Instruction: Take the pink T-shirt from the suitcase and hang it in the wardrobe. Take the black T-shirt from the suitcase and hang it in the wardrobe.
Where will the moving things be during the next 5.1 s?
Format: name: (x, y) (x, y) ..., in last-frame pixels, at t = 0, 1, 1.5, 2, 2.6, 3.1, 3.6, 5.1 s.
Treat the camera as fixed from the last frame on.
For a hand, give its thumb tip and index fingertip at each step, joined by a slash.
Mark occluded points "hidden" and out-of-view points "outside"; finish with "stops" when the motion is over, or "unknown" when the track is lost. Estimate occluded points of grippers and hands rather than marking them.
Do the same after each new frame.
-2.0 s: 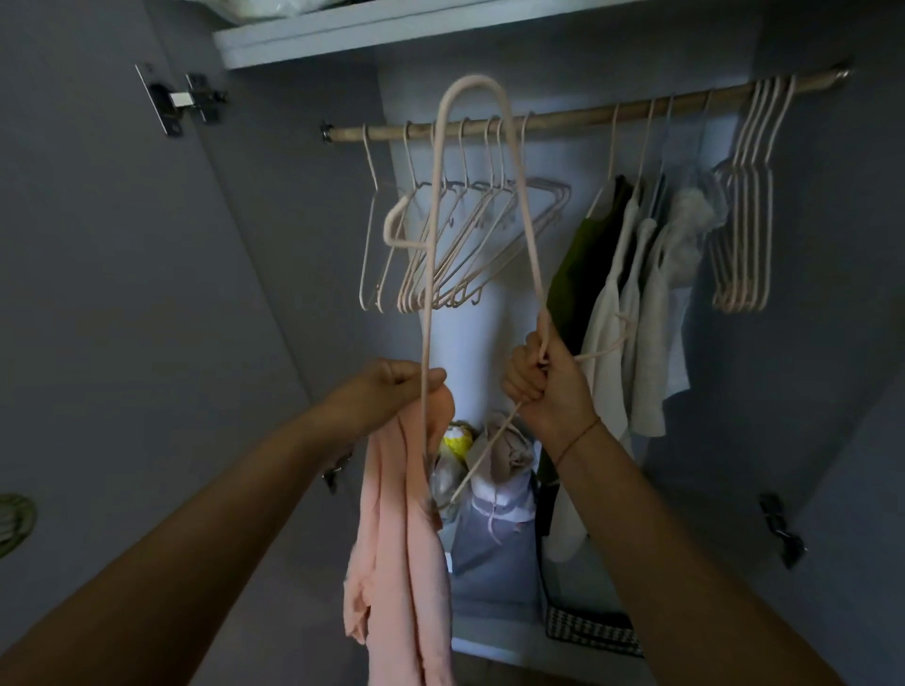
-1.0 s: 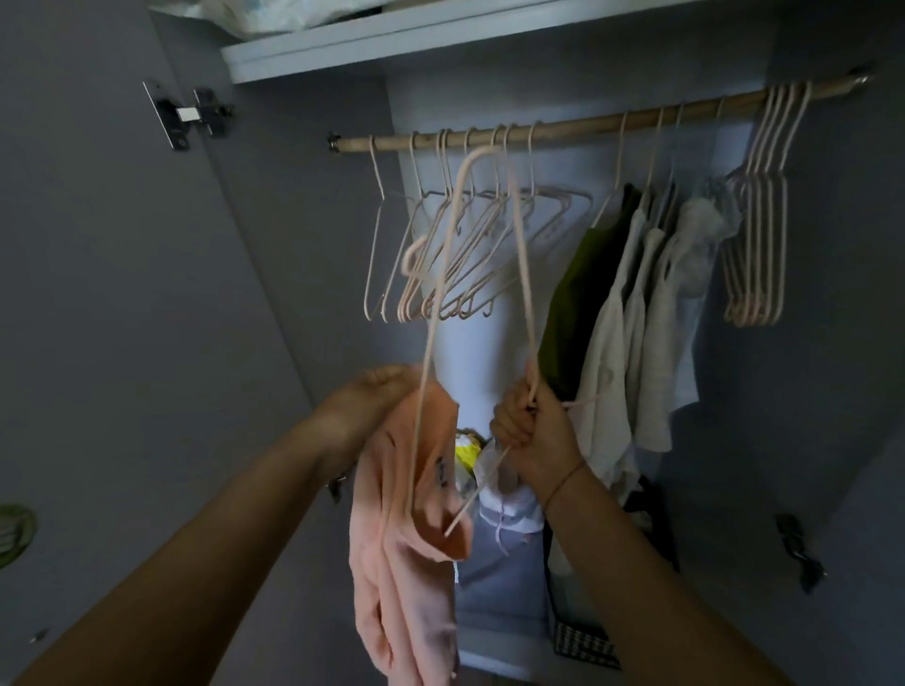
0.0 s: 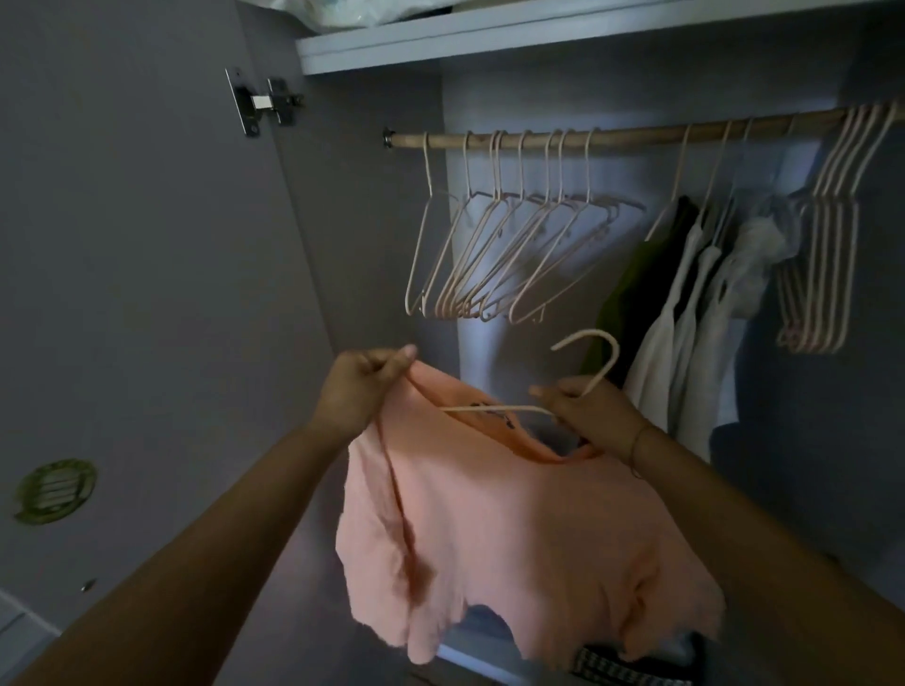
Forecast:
pink T-shirt: (516, 530) (574, 527) (701, 559) (652, 465) (640, 348) (660, 351) (608, 431) hidden
pale pink hanger: (552, 431) (536, 370) (633, 367) (647, 281) (656, 200) (665, 215) (646, 225) (646, 225)
left hand: (409, 345)/(405, 379) (471, 347)/(469, 345) (689, 410)/(706, 440) (661, 320)/(661, 328) (649, 217)/(646, 225) (652, 242)/(657, 247) (575, 313)/(573, 316) outside
right hand: (531, 385)/(556, 415) (725, 426)/(680, 437) (735, 450)/(707, 478) (633, 351)/(610, 376) (636, 246)/(614, 257) (640, 263)/(624, 274) (569, 333)/(574, 328) outside

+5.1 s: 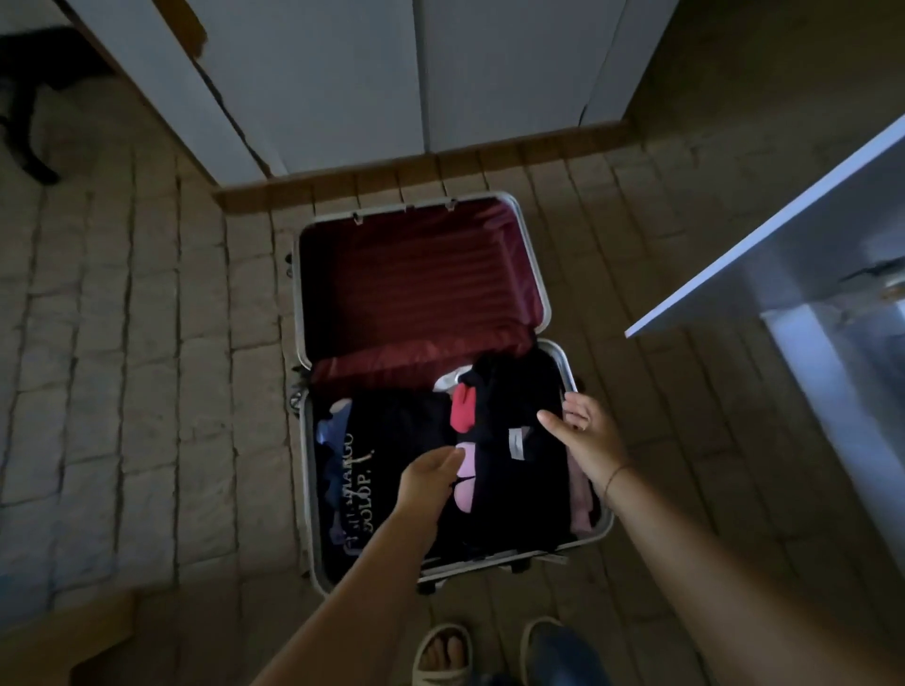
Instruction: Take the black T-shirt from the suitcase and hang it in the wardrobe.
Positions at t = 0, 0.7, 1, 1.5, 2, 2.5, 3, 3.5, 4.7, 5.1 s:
black T-shirt with pink puffy letters: (516, 453) (521, 462) (504, 463) (376, 567) hidden hidden hidden hidden hidden hidden
left hand: (459, 455)/(466, 457) (507, 457)/(506, 459) (487, 430)/(488, 425) (482, 273)/(498, 309) unknown
right hand: (538, 417)/(558, 398) (533, 443)/(540, 435) (523, 442)/(518, 440) (524, 241)/(487, 141) unknown

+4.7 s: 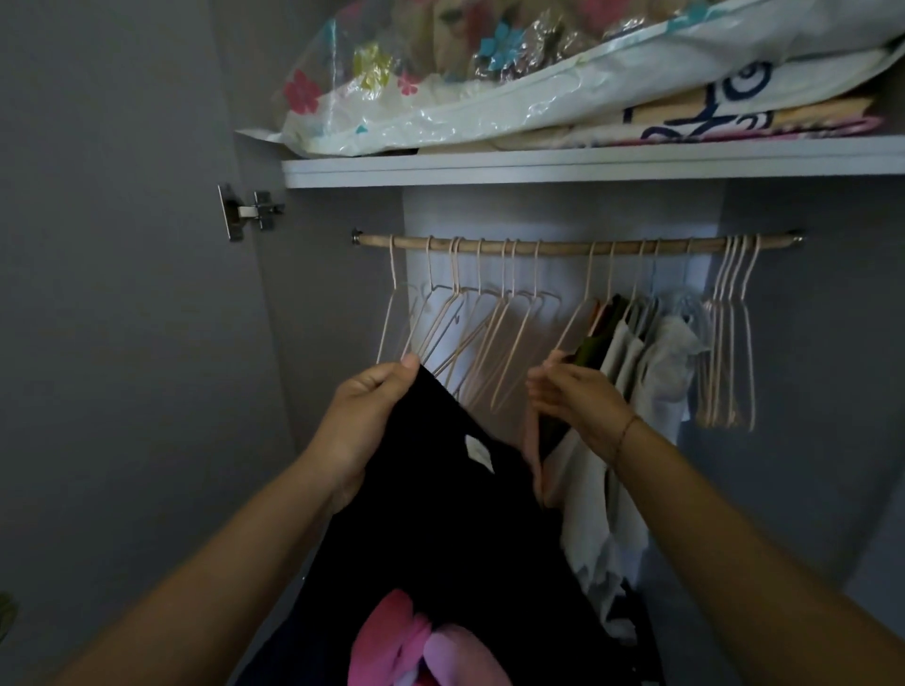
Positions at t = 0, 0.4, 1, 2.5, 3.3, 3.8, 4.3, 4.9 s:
black T-shirt with pink puffy letters: (438, 552) (409, 507) (440, 510) outside (437, 646) (472, 634) (482, 651) (496, 635)
pale pink hanger: (526, 337) (526, 331) (534, 331) (504, 400) (490, 494) (516, 511) (487, 492) (478, 459)
left hand: (420, 355)/(431, 387) (426, 343)/(434, 371) (426, 360)/(440, 380) (408, 478)/(396, 513) (290, 439)/(303, 458) (367, 395)/(376, 415) (421, 457)/(411, 481) (411, 428)/(405, 442)
right hand: (541, 360)/(525, 373) (513, 328)/(513, 336) (526, 327)/(523, 314) (527, 423)/(545, 471) (532, 461)/(558, 502) (514, 462)/(549, 500) (460, 428)/(471, 468) (642, 503)/(627, 522)

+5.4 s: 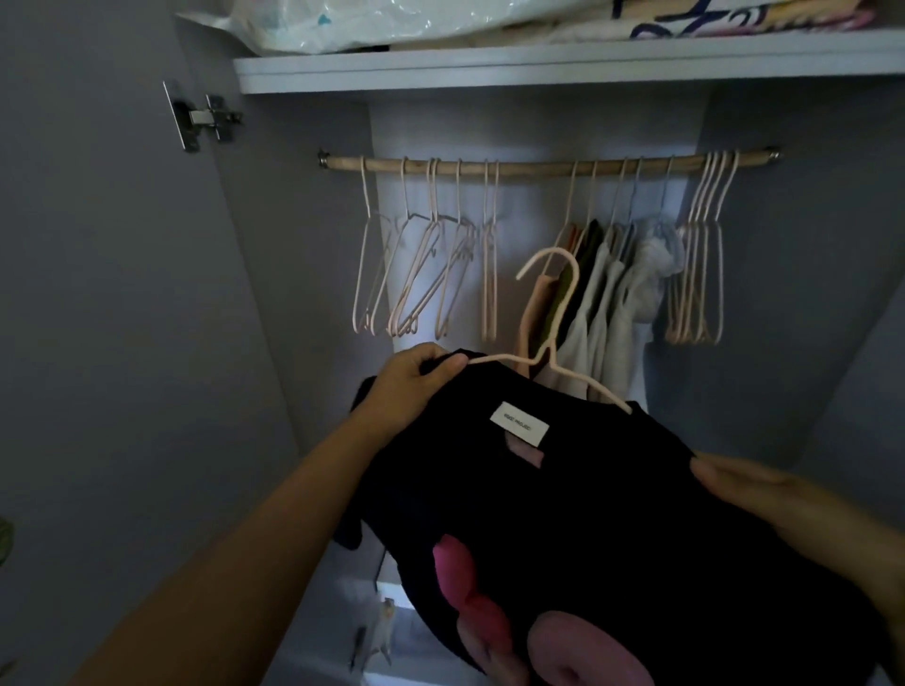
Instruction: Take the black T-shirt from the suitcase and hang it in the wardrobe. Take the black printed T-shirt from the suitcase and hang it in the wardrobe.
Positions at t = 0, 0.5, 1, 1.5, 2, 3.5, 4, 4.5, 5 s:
black T-shirt with pink puffy letters: (566, 545) (595, 538) (541, 469) (525, 386) (561, 351) (474, 604) stops
pale pink hanger: (540, 393) (551, 389) (534, 308) (528, 254) (545, 232) hidden hidden hidden hidden
left hand: (463, 356)/(459, 374) (526, 357)/(518, 365) (546, 304)/(567, 320) (539, 254)/(541, 255) (549, 229)/(548, 232) outside unknown
right hand: (718, 526)/(651, 494) (627, 461)/(598, 464) (545, 337)/(521, 336) (525, 291)/(515, 302) (541, 250)/(532, 261) outside outside outside outside

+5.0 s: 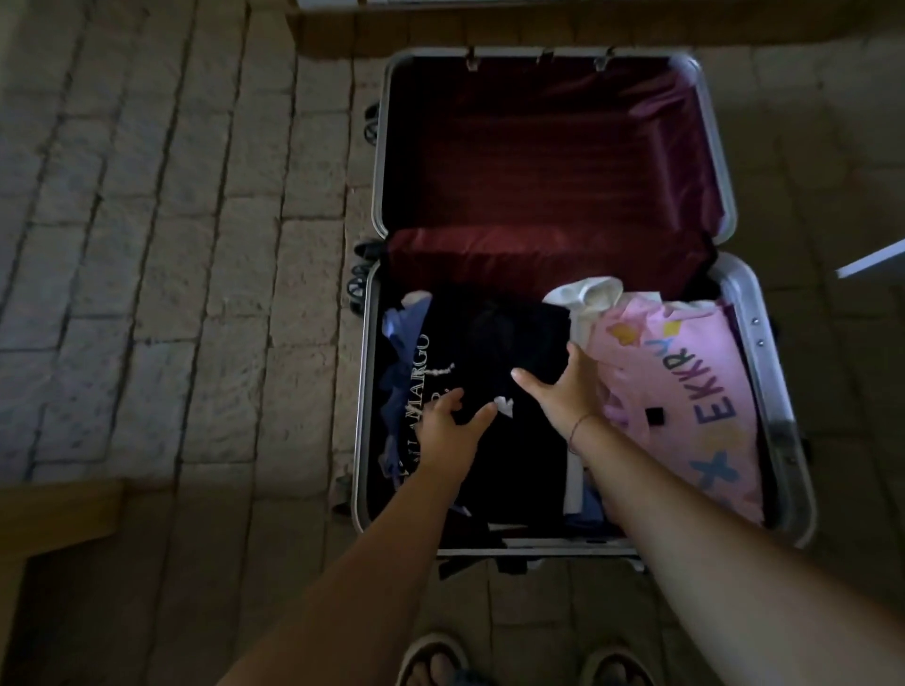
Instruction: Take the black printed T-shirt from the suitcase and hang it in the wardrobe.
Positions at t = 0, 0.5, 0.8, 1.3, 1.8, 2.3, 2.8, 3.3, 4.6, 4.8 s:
black T-shirt with white text print: (488, 403) (536, 375) hidden hidden hidden hidden hidden hidden hidden hidden
left hand: (493, 402)/(463, 388) (519, 385)/(485, 378) outside unknown
right hand: (515, 364)/(564, 338) (533, 338)/(527, 325) outside/(695, 68) unknown

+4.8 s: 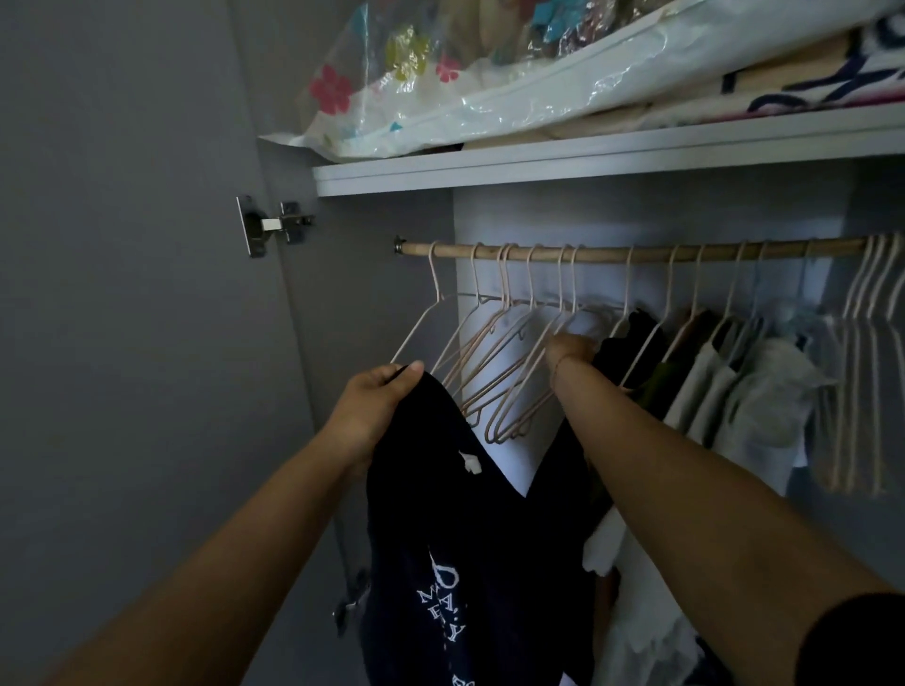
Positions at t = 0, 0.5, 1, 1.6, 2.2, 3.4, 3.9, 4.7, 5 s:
black T-shirt with white text print: (450, 552) (477, 510) (482, 547) outside outside outside outside outside outside
pale pink hanger: (563, 347) (558, 345) (563, 370) (588, 551) (574, 550) (517, 643) (472, 672) (485, 582) (556, 550)
left hand: (424, 364)/(431, 387) (459, 344)/(467, 363) (463, 374)/(470, 391) (417, 505)/(427, 525) (390, 611)/(394, 628) (248, 507)/(255, 533) (404, 582)/(402, 638) (443, 522)/(416, 510) (614, 606)/(643, 622)
right hand: (557, 330)/(576, 338) (543, 327)/(544, 337) (561, 352)/(551, 342) (586, 497)/(592, 527) (726, 479)/(660, 538) (532, 593)/(553, 657) (433, 574)/(439, 582) outside outside

